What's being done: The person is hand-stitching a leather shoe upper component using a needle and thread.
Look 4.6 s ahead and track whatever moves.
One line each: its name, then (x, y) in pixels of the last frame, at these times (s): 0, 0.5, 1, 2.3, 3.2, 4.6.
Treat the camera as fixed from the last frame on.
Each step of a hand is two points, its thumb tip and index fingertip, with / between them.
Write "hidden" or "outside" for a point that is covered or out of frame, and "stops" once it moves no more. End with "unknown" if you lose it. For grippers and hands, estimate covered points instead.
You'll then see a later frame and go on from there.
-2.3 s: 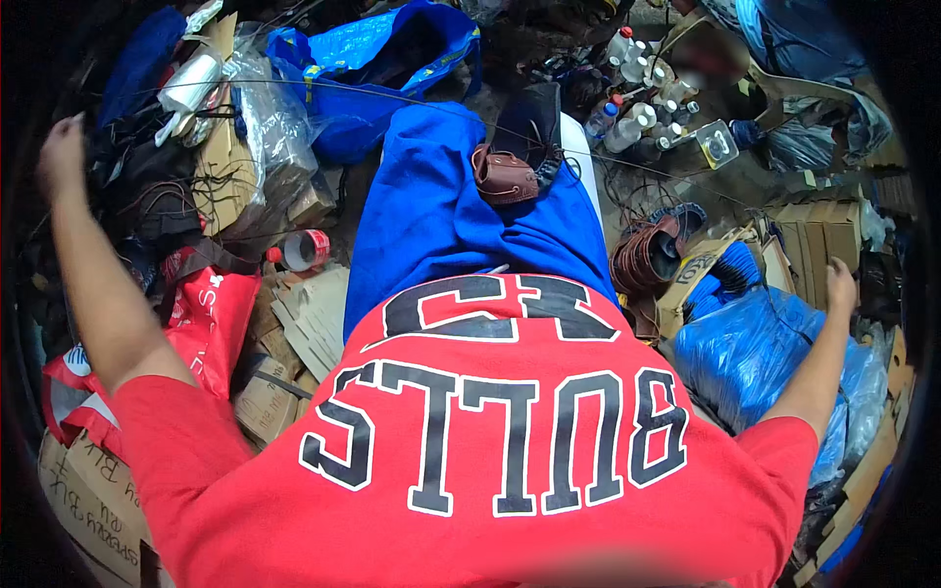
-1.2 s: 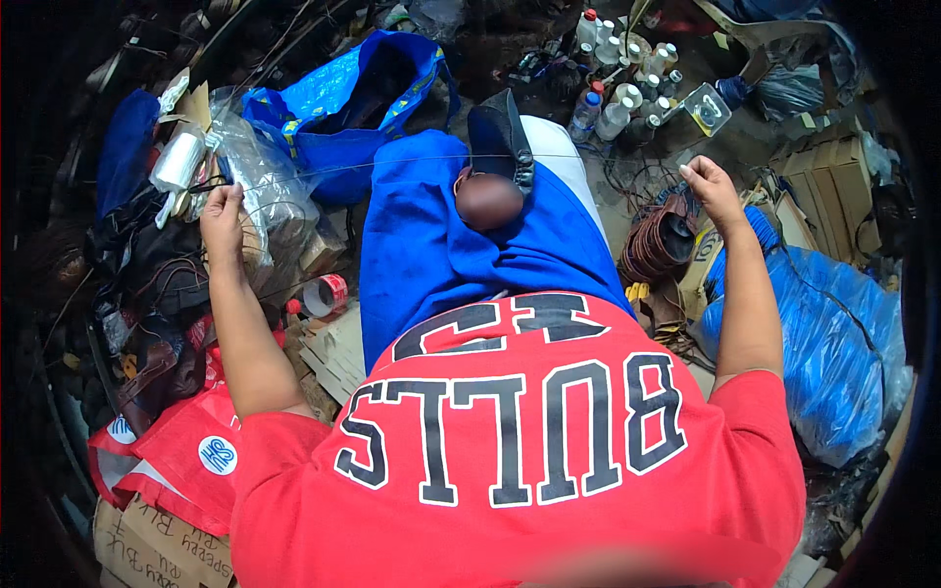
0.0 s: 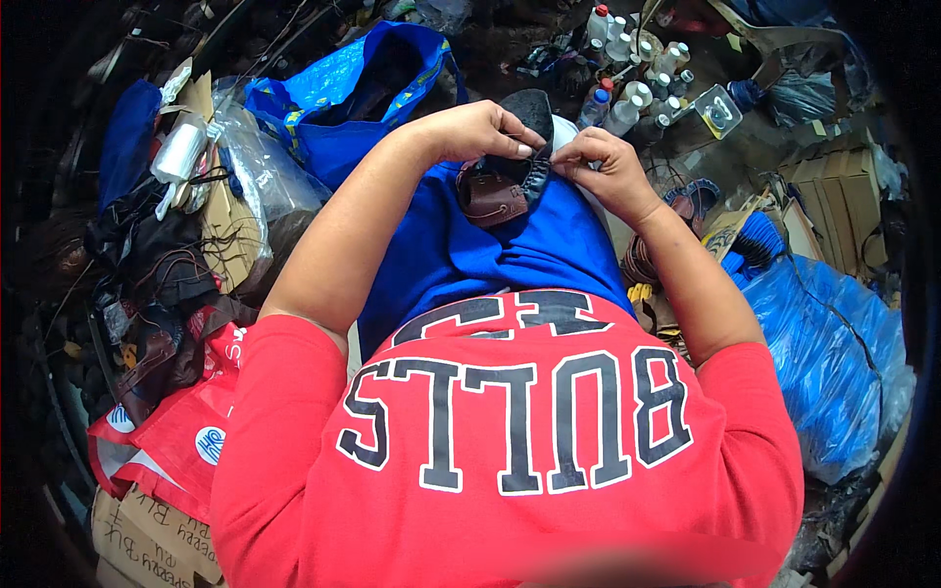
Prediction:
needle with dark thread: (545, 160) (531, 134) (534, 168) (542, 156) (546, 161) (548, 172)
left hand: (526, 160)/(535, 148) (510, 162)/(538, 136) (504, 172)/(499, 158) (505, 221)/(501, 185) (537, 155)/(537, 123) (520, 155)/(541, 140)
right hand: (564, 170)/(558, 163) (556, 168)/(547, 166) (561, 185)/(566, 170) (549, 133)/(544, 92) (540, 183)/(561, 184) (579, 181)/(564, 170)

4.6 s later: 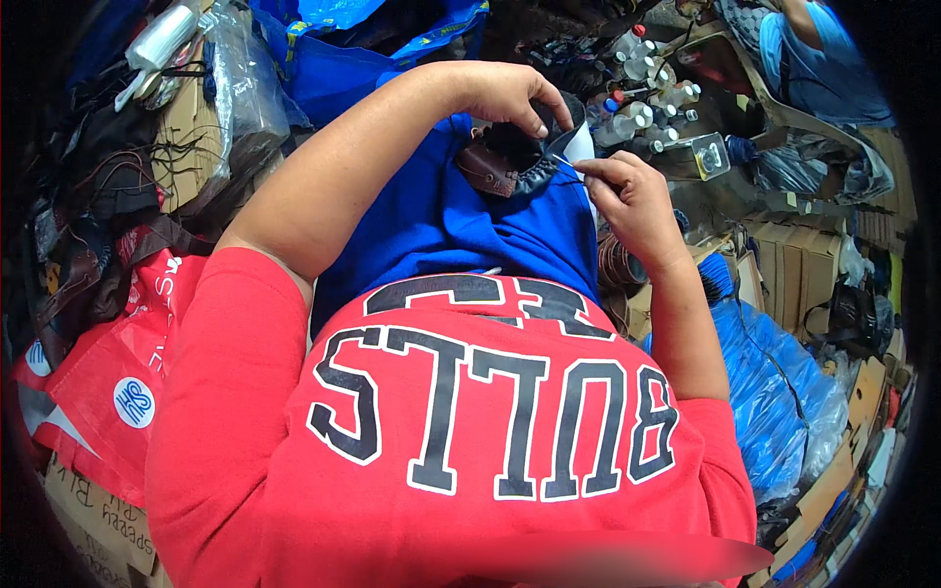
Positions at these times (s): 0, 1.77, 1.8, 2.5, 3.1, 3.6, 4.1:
needle with dark thread: (566, 163) (543, 153) (542, 153) (551, 155) (552, 153) (552, 152) (578, 145)
left hand: (540, 138)/(563, 129) (503, 147)/(516, 142) (503, 147)/(519, 141) (520, 142)/(534, 141) (525, 156)/(527, 144) (513, 147)/(511, 139) (525, 148)/(526, 141)
right hand: (594, 182)/(582, 167) (573, 181)/(557, 159) (574, 177)/(557, 157) (573, 166)/(556, 152) (560, 164)/(557, 149) (579, 164)/(584, 167) (617, 133)/(621, 128)

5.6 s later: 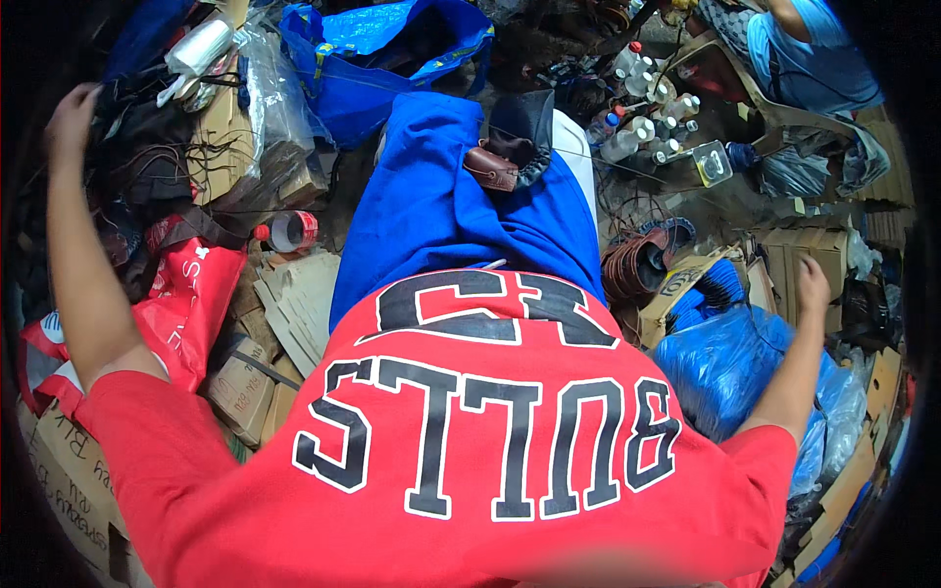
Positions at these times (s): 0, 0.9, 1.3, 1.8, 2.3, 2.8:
needle with dark thread: (566, 151) (575, 157) (575, 163) (557, 156) (549, 156) (544, 154)
left hand: (102, 87)/(98, 89) (422, 125)/(413, 120) (393, 88)/(394, 69) (541, 150)/(539, 129) (534, 156)/(547, 149) (533, 132)/(549, 91)
right hand: (800, 262)/(801, 257) (615, 168)/(624, 180) (639, 169)/(634, 153) (571, 159)/(569, 152) (569, 175)/(561, 163) (553, 161)/(555, 156)

